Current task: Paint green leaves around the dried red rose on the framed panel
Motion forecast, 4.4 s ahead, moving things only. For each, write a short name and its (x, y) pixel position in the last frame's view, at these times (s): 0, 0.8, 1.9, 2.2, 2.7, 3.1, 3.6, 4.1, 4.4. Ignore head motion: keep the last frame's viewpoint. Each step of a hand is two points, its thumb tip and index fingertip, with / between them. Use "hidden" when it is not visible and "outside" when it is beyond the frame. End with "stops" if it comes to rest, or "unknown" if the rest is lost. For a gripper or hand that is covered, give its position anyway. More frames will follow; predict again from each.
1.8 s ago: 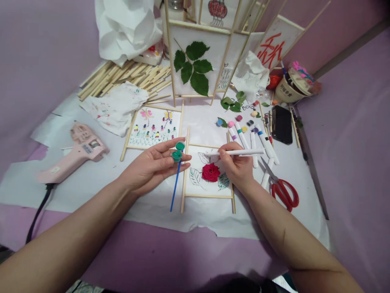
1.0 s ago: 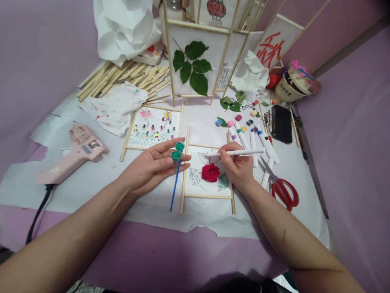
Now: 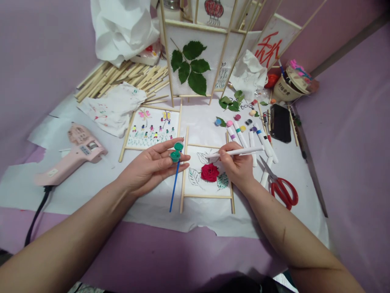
white marker pen: (236, 151) (234, 153) (235, 154) (233, 155) (237, 154) (235, 154) (238, 154) (236, 154) (249, 153)
right hand: (222, 152)/(220, 157) (219, 152)/(216, 157) (219, 153)/(216, 158) (217, 154)/(215, 159) (220, 154)/(219, 159) (219, 154)/(217, 160) (220, 155)/(219, 160) (221, 155)/(221, 161) (232, 150)/(228, 155)

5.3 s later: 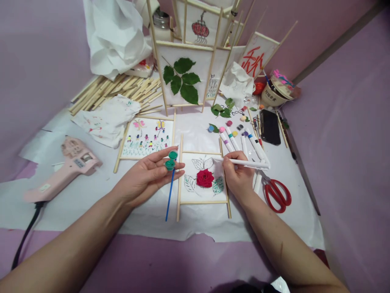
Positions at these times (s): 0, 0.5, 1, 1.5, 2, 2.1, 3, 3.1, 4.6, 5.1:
right hand: (227, 158)/(226, 163) (224, 159)/(224, 164) (225, 160)/(223, 164) (224, 160)/(223, 164) (221, 163)/(221, 168) (221, 163)/(220, 169) (219, 164)/(220, 169) (222, 162)/(221, 167) (220, 162)/(218, 166) (219, 162)/(219, 168)

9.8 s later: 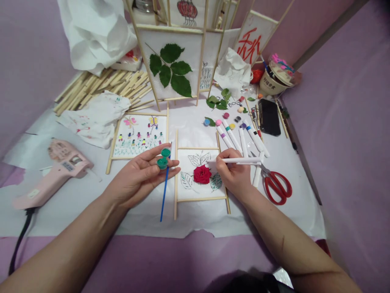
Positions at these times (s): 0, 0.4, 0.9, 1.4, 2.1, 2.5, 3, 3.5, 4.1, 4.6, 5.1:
white marker pen: (235, 160) (236, 160) (246, 162) (271, 164) (267, 202) (239, 170) (232, 175) stops
thin blue paintbrush: (165, 188) (165, 188) (165, 187) (166, 193) (174, 214) (174, 212) (180, 214) (319, 147) (277, 116) (296, 150) (241, 156)
small green paint pot with open lid: (163, 160) (163, 160) (164, 160) (164, 163) (175, 181) (175, 180) (173, 185) (171, 166) (177, 156) (177, 157) (183, 164)
left hand: (164, 164)/(167, 146) (165, 164)/(167, 146) (163, 165)/(167, 147) (164, 173)/(167, 148) (175, 194)/(180, 164) (174, 192)/(180, 163) (174, 197)/(177, 164) (174, 175)/(174, 146) (179, 164)/(179, 139) (178, 168)/(180, 141) (182, 177)/(186, 150)
right hand: (218, 158)/(218, 166) (220, 157)/(220, 166) (229, 157)/(227, 163) (242, 154)/(243, 154) (249, 184)/(246, 180) (249, 164)/(234, 155) (175, 224)/(167, 220) (316, 146)/(324, 134) (287, 107)/(263, 111) (280, 141)/(242, 148) (225, 154)/(208, 160)

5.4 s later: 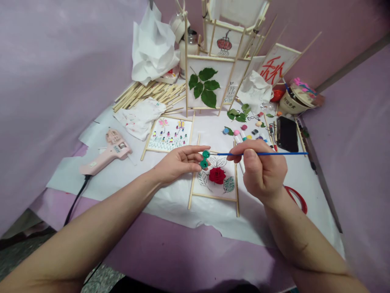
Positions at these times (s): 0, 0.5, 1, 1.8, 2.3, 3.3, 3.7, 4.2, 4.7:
thin blue paintbrush: (258, 154) (249, 164) (233, 175) (231, 175) (232, 175) (225, 154) stops
small green paint pot with open lid: (205, 160) (199, 149) stops
left hand: (204, 170)/(209, 149) (198, 156)/(200, 138) (198, 157)/(201, 139) stops
right hand: (245, 150)/(229, 156) (236, 162)/(230, 163) (220, 174)/(214, 175) (219, 175)/(213, 176) (218, 174)/(214, 176) (216, 154)/(215, 161) (215, 154)/(214, 162) (215, 155)/(213, 162) (214, 158)/(213, 164)

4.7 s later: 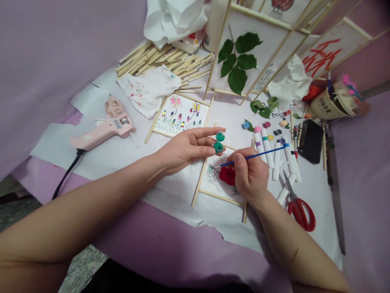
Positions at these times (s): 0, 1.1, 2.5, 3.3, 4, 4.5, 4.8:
thin blue paintbrush: (250, 157) (252, 167) (247, 170) (247, 170) (247, 174) stops
right hand: (235, 156)/(230, 161) (233, 163)/(229, 169) (228, 167)/(225, 170) (228, 167)/(225, 172) (229, 170)/(224, 174) stops

